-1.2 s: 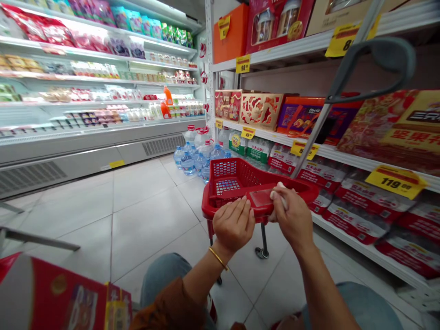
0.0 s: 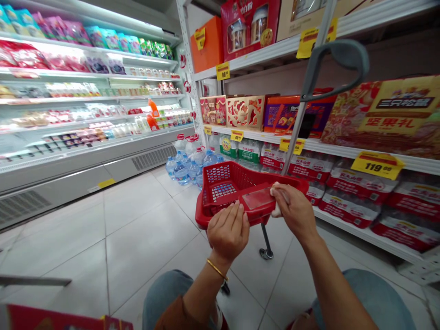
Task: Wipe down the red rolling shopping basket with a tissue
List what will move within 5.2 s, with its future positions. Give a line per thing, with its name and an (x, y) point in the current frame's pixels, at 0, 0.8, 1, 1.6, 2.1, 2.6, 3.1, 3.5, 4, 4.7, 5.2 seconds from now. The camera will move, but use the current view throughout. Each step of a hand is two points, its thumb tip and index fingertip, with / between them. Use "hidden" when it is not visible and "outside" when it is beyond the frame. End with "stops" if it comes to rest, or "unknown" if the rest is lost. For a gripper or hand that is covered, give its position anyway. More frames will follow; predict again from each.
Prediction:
crumpled white tissue: (277, 202) (258, 203) (249, 204) (253, 198) (265, 195) (246, 200) (264, 200) (263, 201) (259, 197) (273, 202) (266, 199)
left hand: (243, 216)/(247, 206) (243, 216)/(246, 206) (242, 217)/(246, 206) (240, 215)/(244, 206) (239, 214)/(243, 206) (237, 214)/(242, 205) (230, 213)/(235, 205) (224, 211)/(231, 204) (251, 217)/(257, 201) (248, 213)/(252, 205) (246, 211)/(250, 203)
right hand: (274, 192)/(273, 187) (256, 216)/(250, 197) (254, 212)/(244, 199) (254, 207)/(249, 201) (264, 201)/(258, 196) (247, 209)/(242, 204) (265, 201)/(259, 196) (265, 203)/(259, 197) (258, 207)/(254, 199) (273, 206)/(269, 200) (265, 205)/(261, 198)

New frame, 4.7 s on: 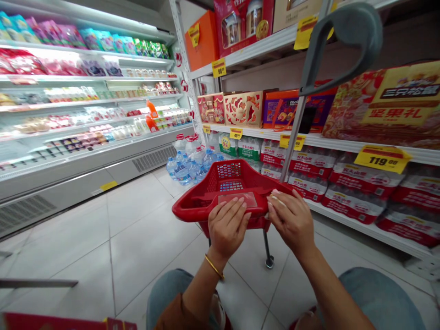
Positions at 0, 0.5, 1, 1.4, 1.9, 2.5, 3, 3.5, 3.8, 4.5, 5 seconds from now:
crumpled white tissue: (272, 202) (264, 199) (254, 198) (278, 199) (248, 197) (268, 197) (279, 200) (247, 202) (270, 197) (265, 209) (262, 212)
left hand: (246, 214)/(249, 205) (243, 213)/(247, 204) (240, 213)/(245, 205) (241, 212)/(246, 204) (239, 212)/(244, 205) (241, 212)/(245, 205) (241, 212)/(246, 205) (238, 213)/(243, 205) (238, 212)/(243, 206) (225, 210)/(230, 206) (229, 210)/(233, 204)
right hand: (271, 207)/(267, 200) (262, 205)/(258, 198) (253, 207)/(249, 200) (276, 202)/(273, 197) (246, 208)/(243, 200) (266, 205)/(264, 199) (279, 200)/(274, 194) (247, 211)/(243, 202) (269, 204)/(265, 199) (267, 206)/(263, 201) (260, 212)/(258, 207)

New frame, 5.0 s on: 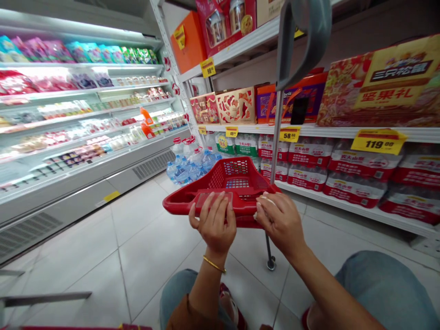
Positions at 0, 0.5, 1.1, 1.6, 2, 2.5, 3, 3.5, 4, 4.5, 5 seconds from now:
red rolling shopping basket: (230, 188) (232, 188) (230, 190) (230, 191) (231, 189) (230, 190) (230, 190) (232, 190) (234, 190) (237, 189) (239, 189)
crumpled white tissue: (261, 205) (262, 204) (272, 200) (253, 204) (256, 214) (272, 201) (253, 203) (268, 203) (262, 208) (254, 200) (259, 210)
left hand: (229, 207)/(232, 200) (252, 214)/(257, 203) (251, 211)/(255, 203) (248, 212)/(254, 204) (249, 212)/(254, 205) (245, 212)/(251, 205) (243, 212)/(248, 207) (240, 212)/(246, 208) (234, 210)/(237, 209) (253, 218)/(258, 207) (252, 218)/(257, 212)
right hand: (259, 206)/(256, 201) (259, 216)/(254, 208) (274, 197)/(268, 195) (255, 215)/(248, 206) (259, 211)/(253, 205) (274, 195)/(267, 194) (254, 219)/(246, 210) (269, 202)/(261, 199) (264, 206)/(257, 201) (259, 213)/(251, 206) (261, 215)/(257, 205)

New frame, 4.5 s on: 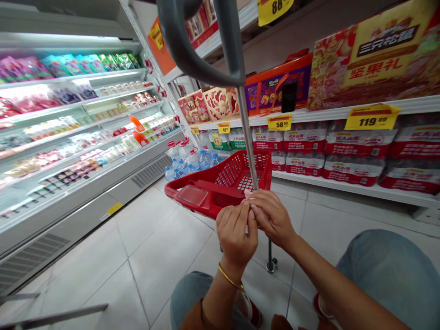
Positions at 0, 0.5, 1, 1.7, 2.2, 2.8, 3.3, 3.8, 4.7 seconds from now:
crumpled white tissue: (248, 196) (256, 205) (262, 203) (261, 203) (255, 202) (260, 203) (260, 213) (253, 210) (250, 207)
left hand: (250, 215)/(253, 204) (249, 215)/(253, 208) (248, 215)/(252, 209) (246, 216)/(251, 211) (245, 218)/(249, 213) (249, 218)/(251, 212) (269, 227)/(257, 206) (263, 220)/(256, 209) (259, 225)/(252, 211)
right hand: (255, 209)/(246, 203) (259, 211)/(252, 201) (264, 213)/(259, 201) (259, 215)/(261, 200) (255, 215)/(258, 197) (261, 214)/(260, 199) (285, 219)/(261, 195) (260, 199)/(258, 188) (256, 246)/(243, 205)

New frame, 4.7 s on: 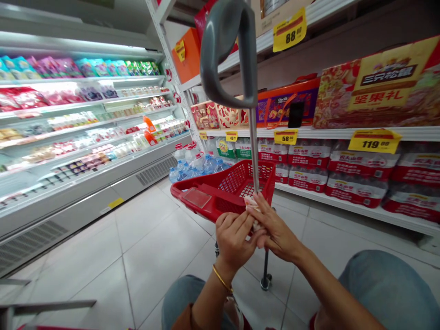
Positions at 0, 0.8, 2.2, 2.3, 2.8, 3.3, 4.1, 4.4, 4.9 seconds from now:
red rolling shopping basket: (234, 192) (234, 193) (269, 188) (269, 189) (263, 183) (265, 197) (263, 199) (259, 187) (255, 188)
crumpled white tissue: (254, 211) (250, 197) (236, 168) (238, 171) (242, 200) (243, 150) (247, 177) (249, 194) (259, 210)
left hand: (261, 229)/(256, 215) (242, 226)/(247, 226) (228, 159)/(248, 147) (231, 163)/(248, 151) (234, 172)/(251, 161) (229, 151)/(247, 139) (241, 179)/(251, 167) (247, 197)/(252, 185) (254, 215)/(257, 202)
right hand: (257, 246)/(248, 208) (251, 202)/(254, 183) (233, 174)/(239, 149) (235, 178)/(242, 153) (242, 203)/(246, 183) (236, 156)/(242, 127) (240, 182)/(241, 159) (244, 199)/(241, 180) (255, 213)/(253, 195)

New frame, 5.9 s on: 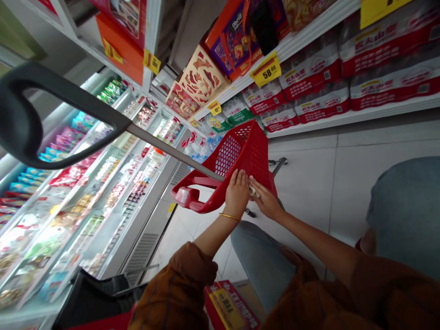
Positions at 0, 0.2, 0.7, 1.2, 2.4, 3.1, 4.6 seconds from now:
red rolling shopping basket: (234, 167) (235, 164) (241, 162) (243, 164) (240, 166) stops
crumpled white tissue: (252, 192) (253, 190) (251, 183) (258, 192) (264, 196) (261, 193) (267, 196)
left hand: (248, 187)/(249, 177) (246, 183)/(246, 176) (248, 187)/(248, 176) (249, 191)/(248, 180) (252, 192)/(250, 183) (258, 191)/(256, 186) (254, 198)/(254, 191)
right hand: (252, 194)/(248, 181) (254, 192)/(250, 179) (252, 188)/(248, 174) (261, 194)/(258, 181) (265, 199)/(265, 186) (262, 196)/(261, 184) (266, 198)/(266, 189)

